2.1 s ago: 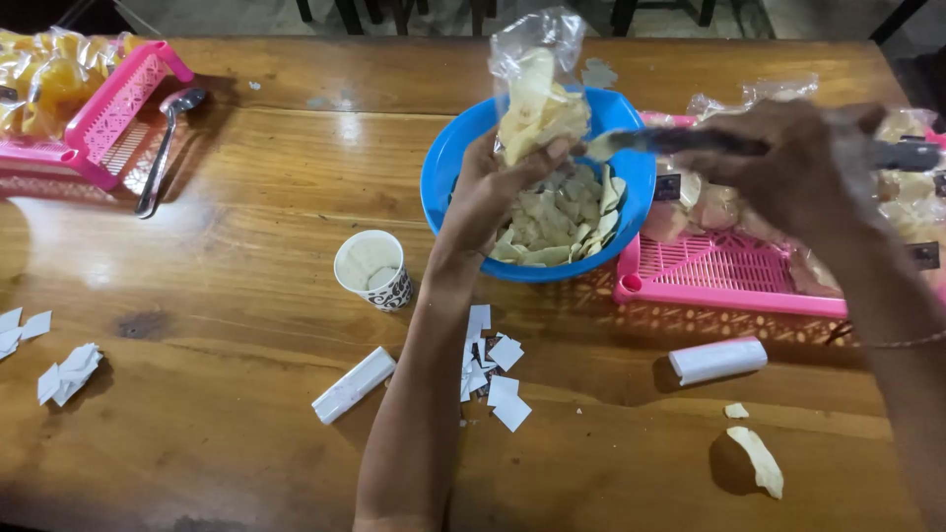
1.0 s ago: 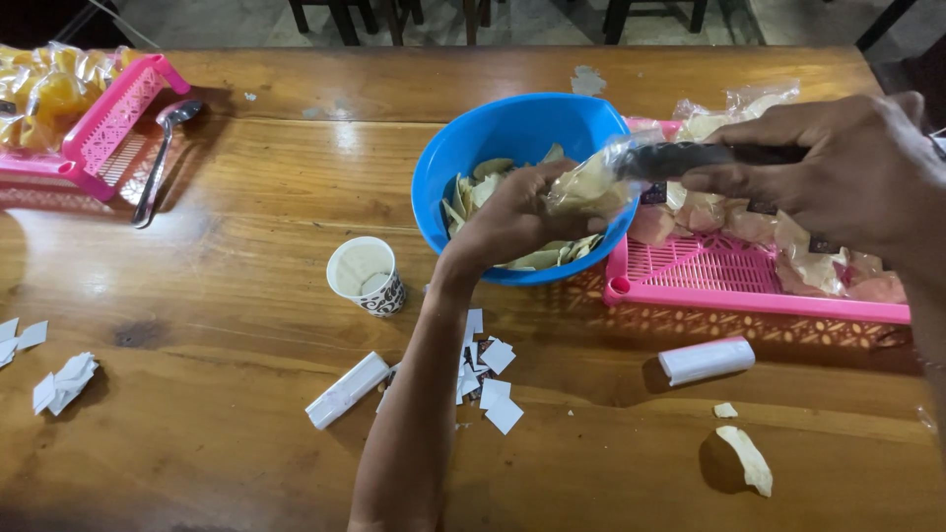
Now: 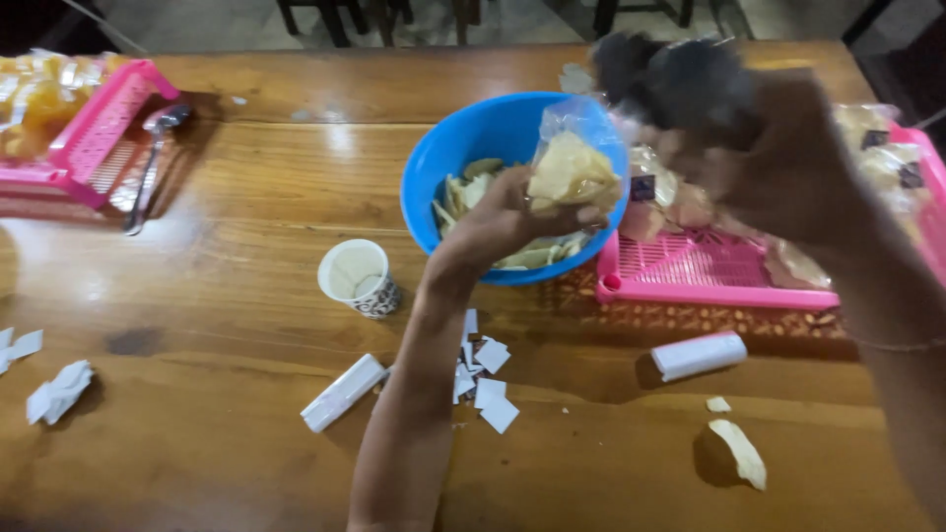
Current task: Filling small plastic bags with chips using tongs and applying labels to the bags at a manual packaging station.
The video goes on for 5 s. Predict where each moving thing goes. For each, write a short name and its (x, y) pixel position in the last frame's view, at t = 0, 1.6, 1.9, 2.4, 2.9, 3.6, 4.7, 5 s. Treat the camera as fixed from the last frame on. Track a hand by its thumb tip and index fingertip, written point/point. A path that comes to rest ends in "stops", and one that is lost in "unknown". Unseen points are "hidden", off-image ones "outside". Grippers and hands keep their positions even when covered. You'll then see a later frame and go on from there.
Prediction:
clear plastic bag of chips: (573, 167) (594, 152) (602, 158) (605, 164) (583, 159) (596, 192) (508, 97) (479, 96)
metal tongs: (695, 92) (721, 64) (739, 55) (773, 51) (763, 95) (646, 134) (677, 115) (697, 191)
left hand: (599, 220)/(603, 199) (615, 218)/(605, 159) (617, 216)/(608, 158) (617, 232)/(621, 184) (601, 206)/(599, 164) (606, 225)/(606, 207) (546, 144)/(534, 108) (523, 135)/(511, 103)
right hand: (650, 149)/(693, 154) (669, 102)/(701, 134) (661, 94)/(706, 117) (665, 73)/(703, 98) (690, 138)/(742, 105) (618, 158)/(717, 156) (663, 127)/(719, 128) (608, 236)/(643, 189)

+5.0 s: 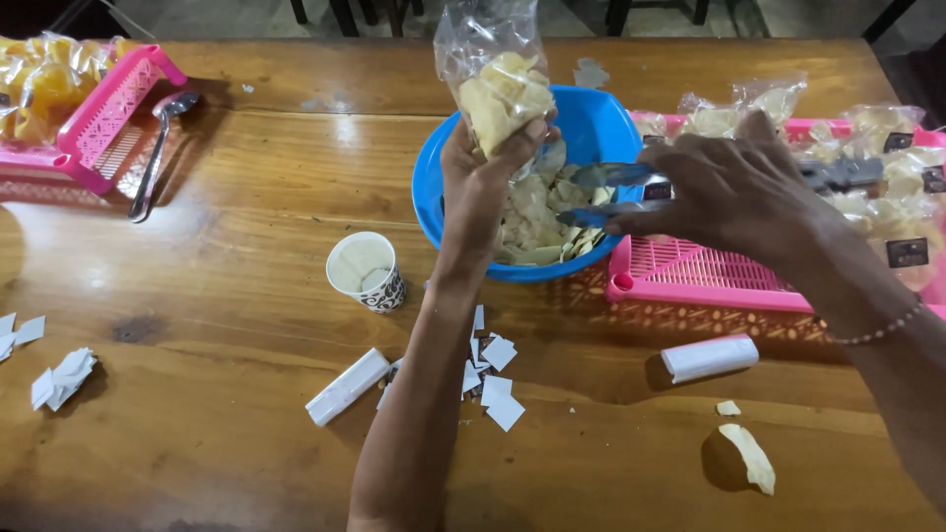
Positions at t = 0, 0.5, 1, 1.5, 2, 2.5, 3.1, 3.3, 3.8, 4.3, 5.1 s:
clear plastic bag of chips: (498, 86) (516, 87) (523, 92) (523, 90) (522, 89) (517, 93) (564, 145) (561, 147) (578, 170) (566, 187) (567, 198)
metal tongs: (717, 189) (660, 154) (671, 157) (647, 172) (680, 154) (759, 105) (827, 18) (795, 50) (754, 110) (751, 126) (743, 151)
small bunch of chips: hidden hidden hidden hidden (565, 213) (589, 119) (635, 31) (614, 68) (605, 114) (579, 138) hidden
left hand: (542, 127)/(529, 94) (554, 133)/(544, 105) (558, 135)/(551, 111) (558, 135)/(552, 109) (556, 132)/(550, 108) (545, 147)/(541, 121) (571, 200)/(581, 168) (570, 202)/(579, 172) (590, 215)/(593, 198) (586, 227)/(574, 221) (589, 231)/(593, 197)
right hand: (623, 233)/(660, 186) (599, 220)/(585, 170) (587, 226)/(625, 198) (556, 244)/(602, 226) (581, 216)/(612, 201) (645, 117)/(678, 97) (744, 47)/(747, 6) (705, 91)/(729, 65) (677, 158)/(688, 109) (644, 169)/(654, 106) (633, 194)/(634, 152)

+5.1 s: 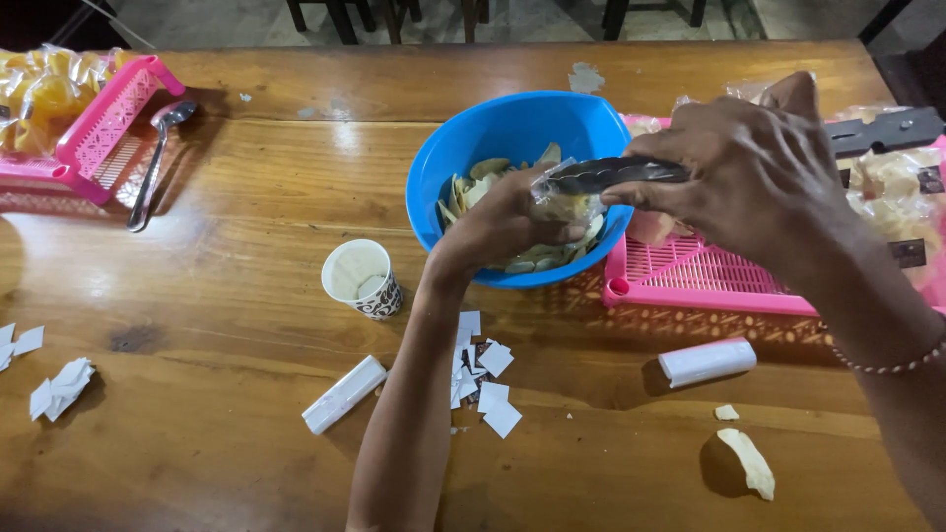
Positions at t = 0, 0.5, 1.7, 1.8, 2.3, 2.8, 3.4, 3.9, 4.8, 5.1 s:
clear plastic bag of chips: (563, 202) (553, 174) (572, 190) (568, 194) (570, 204) (566, 208) (578, 213) stops
metal tongs: (739, 154) (637, 154) (674, 172) (662, 178) (666, 182) (658, 193) (677, 214) (668, 215) stops
left hand: (586, 235)/(590, 201) (585, 212)/(578, 201) (592, 221)/(595, 178) (593, 217)/(596, 173) (580, 174)/(585, 160) (581, 178)/(571, 180) (578, 205)/(582, 188) (563, 213)/(566, 208) (566, 205)/(574, 194) (563, 210)/(567, 198)
right hand: (629, 197)/(630, 156) (600, 194)/(625, 214) (592, 186)/(613, 192) (591, 189)/(615, 199) (604, 183)/(635, 217) (599, 192)/(625, 218) (624, 206)/(640, 225) (618, 209)/(636, 235) (606, 208)/(644, 238) (604, 209)/(644, 244)

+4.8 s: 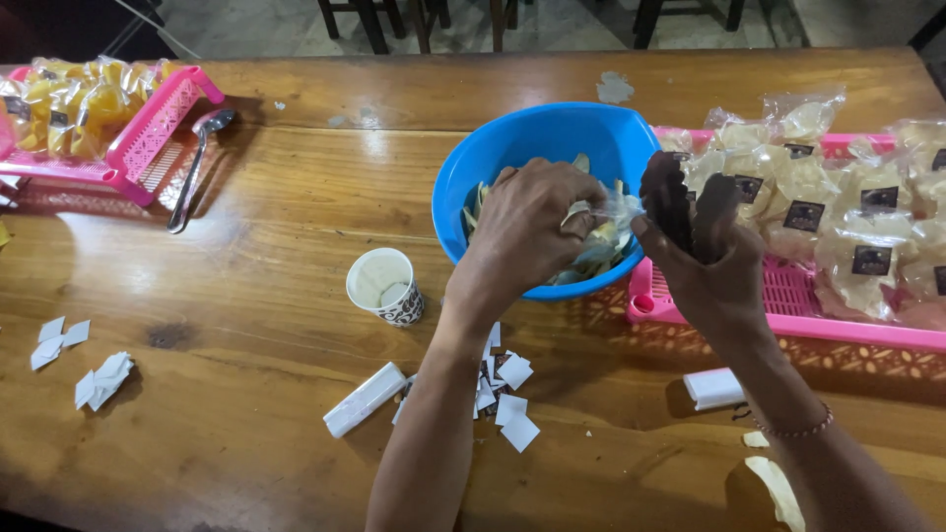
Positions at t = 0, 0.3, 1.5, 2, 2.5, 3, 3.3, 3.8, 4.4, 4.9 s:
clear plastic bag of chips: (603, 226) (603, 225) (608, 226) (608, 221) (608, 221) (612, 212) (611, 217) (591, 220) (620, 170) (602, 162)
metal tongs: (692, 236) (689, 236) (688, 164) (712, 162) (701, 183) (697, 177) (705, 234) (672, 212) (734, 103) (744, 100)
left hand: (588, 221)/(597, 210) (585, 226)/(590, 214) (585, 220)/(599, 218) (610, 254)/(610, 225) (583, 202)/(596, 181) (572, 194)/(581, 181) (590, 190)/(595, 181) (585, 155)/(577, 139) (641, 232)/(629, 173) (621, 211)/(584, 142)
right hand: (630, 223)/(670, 255) (628, 224)/(669, 261) (648, 205)/(687, 227) (662, 179)/(697, 213) (641, 186)/(655, 208) (640, 198)/(645, 205) (624, 229)/(644, 221) (638, 230)/(677, 254) (648, 139)/(723, 167) (687, 151)/(731, 168)

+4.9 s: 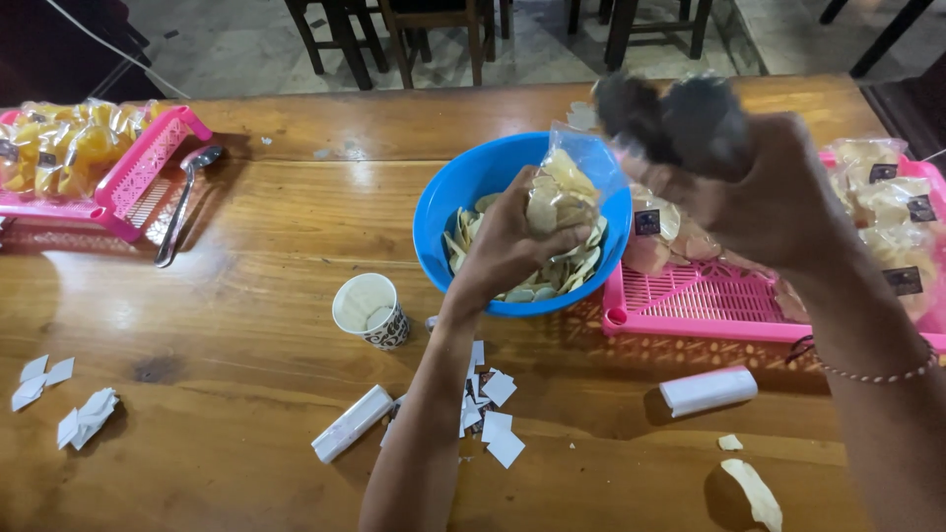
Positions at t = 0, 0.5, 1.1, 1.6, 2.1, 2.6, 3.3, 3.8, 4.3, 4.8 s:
clear plastic bag of chips: (569, 189) (580, 212) (484, 142) (491, 147) (499, 151) (502, 151) (563, 196) (565, 195) (578, 183) (625, 200)
metal tongs: (687, 133) (671, 123) (641, 191) (689, 192) (645, 208) (709, 192) (777, 154) (751, 168) (726, 132) (750, 137)
yellowish potato chip: hidden hidden hidden hidden hidden (558, 220) (619, 124) (577, 169) hidden hidden
left hand: (589, 233)/(554, 172) (596, 250)/(576, 212) (522, 175)/(490, 142) (529, 180)/(493, 143) (542, 180)/(498, 142) (535, 184)/(507, 149) (583, 248)/(570, 206) (589, 242)/(578, 202) (600, 237)/(589, 189) (644, 242)/(639, 206)
right hand: (643, 178)/(682, 192) (647, 176)/(681, 192) (633, 208)/(666, 201) (658, 236)/(618, 207) (593, 239)/(598, 243) (619, 230)/(644, 225) (710, 175)/(732, 133) (687, 204)/(707, 134) (662, 156)/(672, 162) (670, 140)/(710, 191)

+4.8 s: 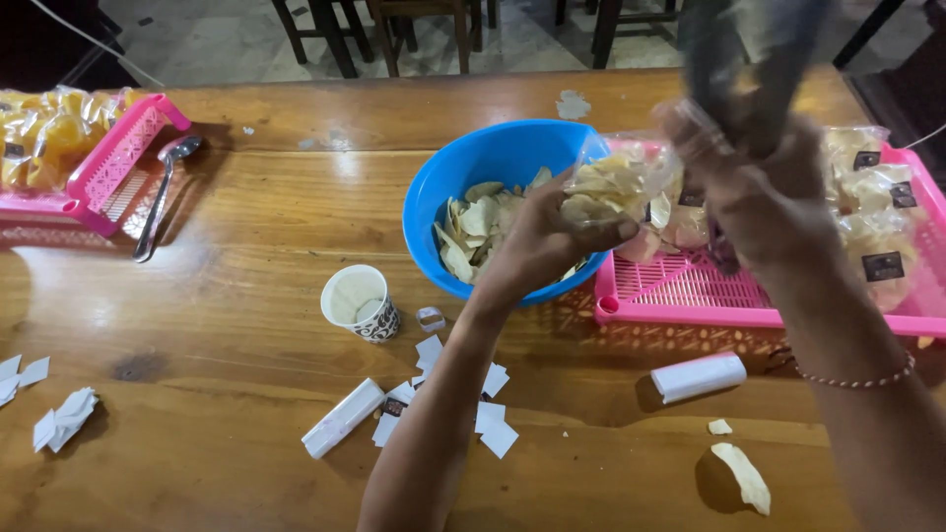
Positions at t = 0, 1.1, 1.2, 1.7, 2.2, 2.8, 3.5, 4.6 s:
clear plastic bag of chips: (618, 185) (677, 316) (672, 318) (645, 314) (655, 317) (656, 310) (673, 307) (631, 318)
metal tongs: (743, 118) (771, 238) (766, 251) (755, 246) (749, 245) (757, 245) (755, 242) (713, 268)
left hand: (637, 226)/(631, 191) (687, 272)/(688, 264) (678, 273)/(680, 270) (655, 273)/(633, 267) (688, 279)/(659, 267) (646, 261)/(672, 244) (658, 265)/(655, 253) (664, 270)/(668, 254)
right hand: (664, 122)/(703, 174) (709, 241)/(707, 259) (704, 247)/(710, 266) (705, 249)/(722, 271) (695, 257)/(742, 280) (704, 273)/(708, 272) (701, 268)/(711, 281) (662, 292)/(671, 296)

